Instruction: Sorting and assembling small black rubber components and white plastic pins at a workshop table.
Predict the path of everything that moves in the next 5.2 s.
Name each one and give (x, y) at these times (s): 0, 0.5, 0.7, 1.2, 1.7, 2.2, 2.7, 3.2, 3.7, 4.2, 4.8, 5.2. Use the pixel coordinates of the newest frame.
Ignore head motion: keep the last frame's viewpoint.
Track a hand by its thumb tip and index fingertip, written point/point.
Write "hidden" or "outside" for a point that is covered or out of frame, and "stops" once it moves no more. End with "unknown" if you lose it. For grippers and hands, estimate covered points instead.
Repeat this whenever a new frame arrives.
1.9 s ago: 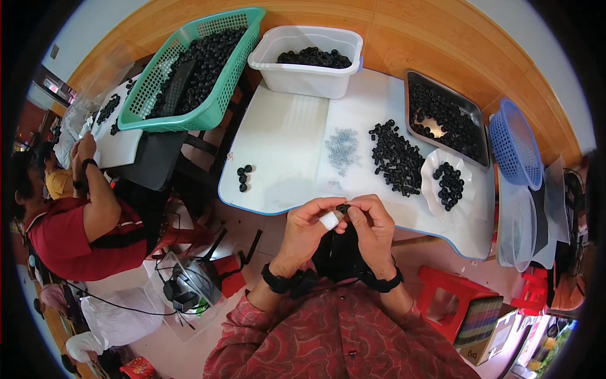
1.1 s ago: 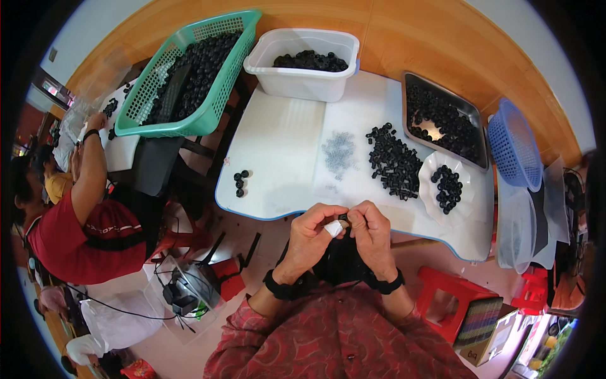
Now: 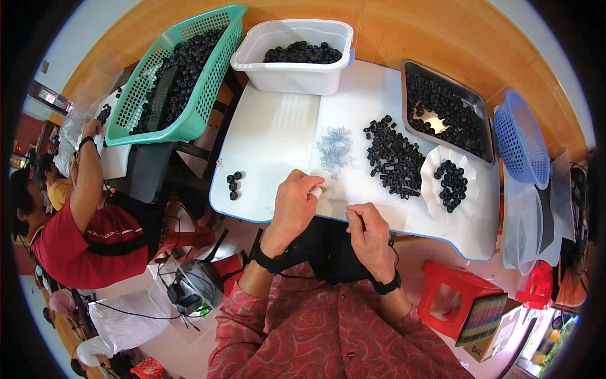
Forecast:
small black cylindrical insert: hidden hidden hidden hidden hidden hidden hidden hidden (379, 166) (379, 166) (366, 170) (364, 171)
left hand: (310, 191)/(322, 181) (310, 197)/(321, 188) (311, 198)/(320, 189) (311, 200)/(324, 192) (324, 201)/(326, 194) (331, 209)/(336, 200) (339, 215)/(347, 206) (338, 209)/(343, 206) (336, 207)/(341, 206) (337, 207)/(342, 205) (332, 205)/(338, 201) (332, 204)/(338, 201)
right hand: (351, 213)/(351, 211) (349, 214)/(350, 211) (348, 214)/(350, 212) (347, 213)/(348, 211) (346, 213)/(347, 209) (345, 214)/(345, 208) (349, 213)/(350, 212) (356, 211)/(357, 212) (389, 186)/(390, 179) (376, 188)/(377, 182) (372, 185)/(376, 181) (367, 183)/(372, 179)

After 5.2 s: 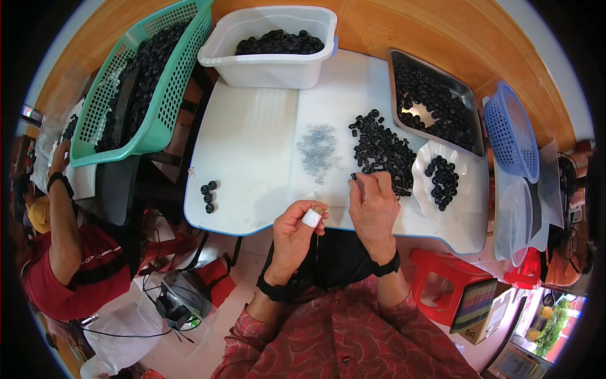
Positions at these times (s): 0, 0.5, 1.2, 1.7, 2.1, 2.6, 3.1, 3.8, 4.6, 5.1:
black round cap: hidden hidden hidden hidden (425, 180) (399, 195) (350, 210) (335, 214) (335, 242) (332, 264)
left hand: (318, 210)/(324, 206) (317, 208)/(325, 205) (314, 204)/(324, 203) (310, 205)/(319, 204) (311, 206)/(320, 203) (315, 206)/(323, 202) (321, 209)/(327, 205) (321, 213)/(328, 208) (328, 240)/(331, 235) (320, 261)/(326, 259)
right hand: (354, 184)/(360, 179) (356, 194)/(359, 189) (360, 192)/(361, 186) (425, 185)/(425, 173) (430, 187)/(428, 174) (404, 196)/(402, 181) (356, 214)/(350, 203) (339, 221)/(337, 211) (338, 248)/(338, 238) (335, 268)/(336, 255)

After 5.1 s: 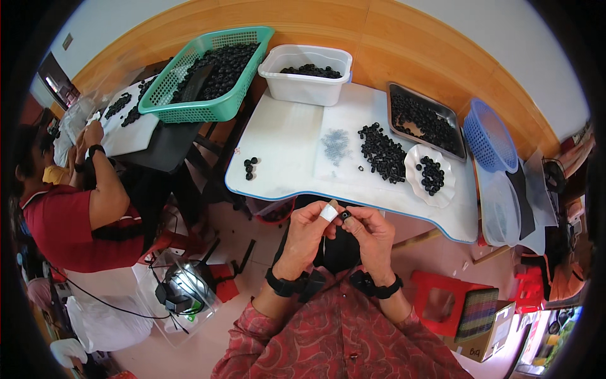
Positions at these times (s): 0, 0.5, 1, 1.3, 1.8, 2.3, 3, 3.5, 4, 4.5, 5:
black round cap: (346, 216) (341, 217) (345, 213) (342, 207) (342, 206) (336, 201) stops
small black cylindrical insert: (361, 169) (361, 169) (361, 169) (361, 169) (361, 169) (361, 169) (361, 174) (352, 187) (342, 193) stops
left hand: (337, 209)/(341, 211) (337, 220)/(340, 217) (337, 215)/(342, 205) (334, 208)/(340, 200) (336, 208)/(342, 199) (330, 202)/(336, 195) (327, 197)/(336, 189) stops
right hand: (347, 219)/(349, 209) (343, 226)/(343, 215) (346, 221)/(350, 211) (342, 218)/(350, 204) (342, 213)/(344, 208) (345, 204)/(347, 197) (367, 182)/(363, 168) (355, 188)/(352, 183) (346, 198)/(343, 190) stops

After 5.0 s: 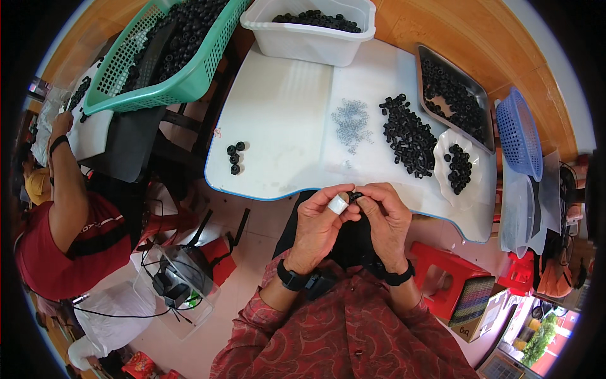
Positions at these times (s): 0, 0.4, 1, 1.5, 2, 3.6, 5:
left hand: (341, 198)/(349, 186) (342, 199)/(349, 186) (338, 198)/(347, 185) (336, 197)/(345, 184) (336, 194)/(344, 182) (332, 195)/(341, 184) (314, 189)/(323, 180)
right hand: (361, 199)/(360, 189) (359, 200)/(360, 190) (359, 201)/(359, 192) (356, 199)/(357, 190) (354, 198)/(355, 189) (351, 199)/(354, 191) (329, 190)/(331, 186)

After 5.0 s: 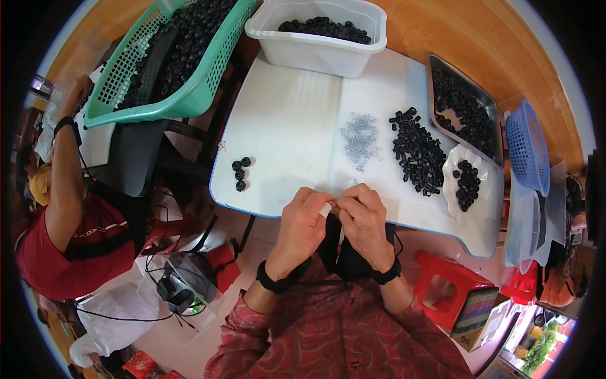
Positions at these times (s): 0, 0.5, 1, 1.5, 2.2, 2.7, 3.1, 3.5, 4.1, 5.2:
black round cap: hidden hidden hidden hidden hidden (336, 205) (338, 209) (349, 215) (367, 214) hidden
left hand: (321, 206)/(329, 197) (324, 211)/(337, 196) (334, 220)/(340, 202) (340, 229)/(343, 215) (336, 220)/(342, 208) (326, 202)/(333, 190) (326, 205)/(337, 196) (340, 214)/(349, 203) (360, 209)/(368, 204) (322, 182)/(327, 173)
right hand: (336, 206)/(338, 203) (339, 207)/(337, 202) (347, 207)/(343, 189) (334, 217)/(320, 209) (337, 212)/(322, 207) (343, 209)/(346, 199) (348, 214)/(350, 206) (356, 220)/(357, 213) (372, 210)/(369, 209) (356, 189)/(361, 183)

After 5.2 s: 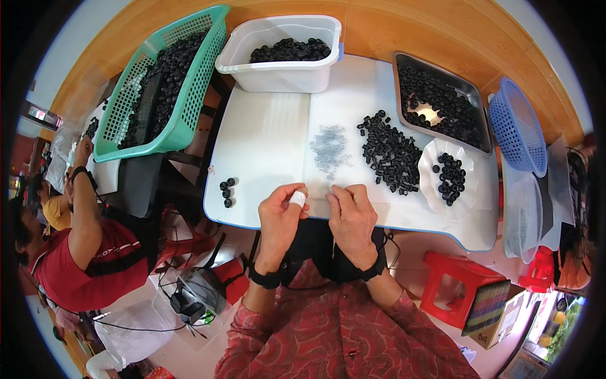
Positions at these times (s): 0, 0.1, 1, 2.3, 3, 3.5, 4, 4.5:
black round cap: hidden hidden hidden hidden hidden (435, 185) (433, 181) (378, 208)
left hand: (300, 194)/(304, 184) (301, 200)/(305, 189) (304, 204)/(312, 187) (329, 213)/(335, 207) (324, 212)/(328, 203) (323, 212)/(328, 204) (323, 215)/(327, 206) (328, 216)/(333, 207)
right hand: (332, 197)/(336, 190) (333, 197)/(335, 191) (329, 199)/(333, 188) (373, 211)/(376, 208) (443, 183)/(442, 172) (439, 193)/(439, 183) (437, 187)/(436, 176) (385, 211)/(378, 199)

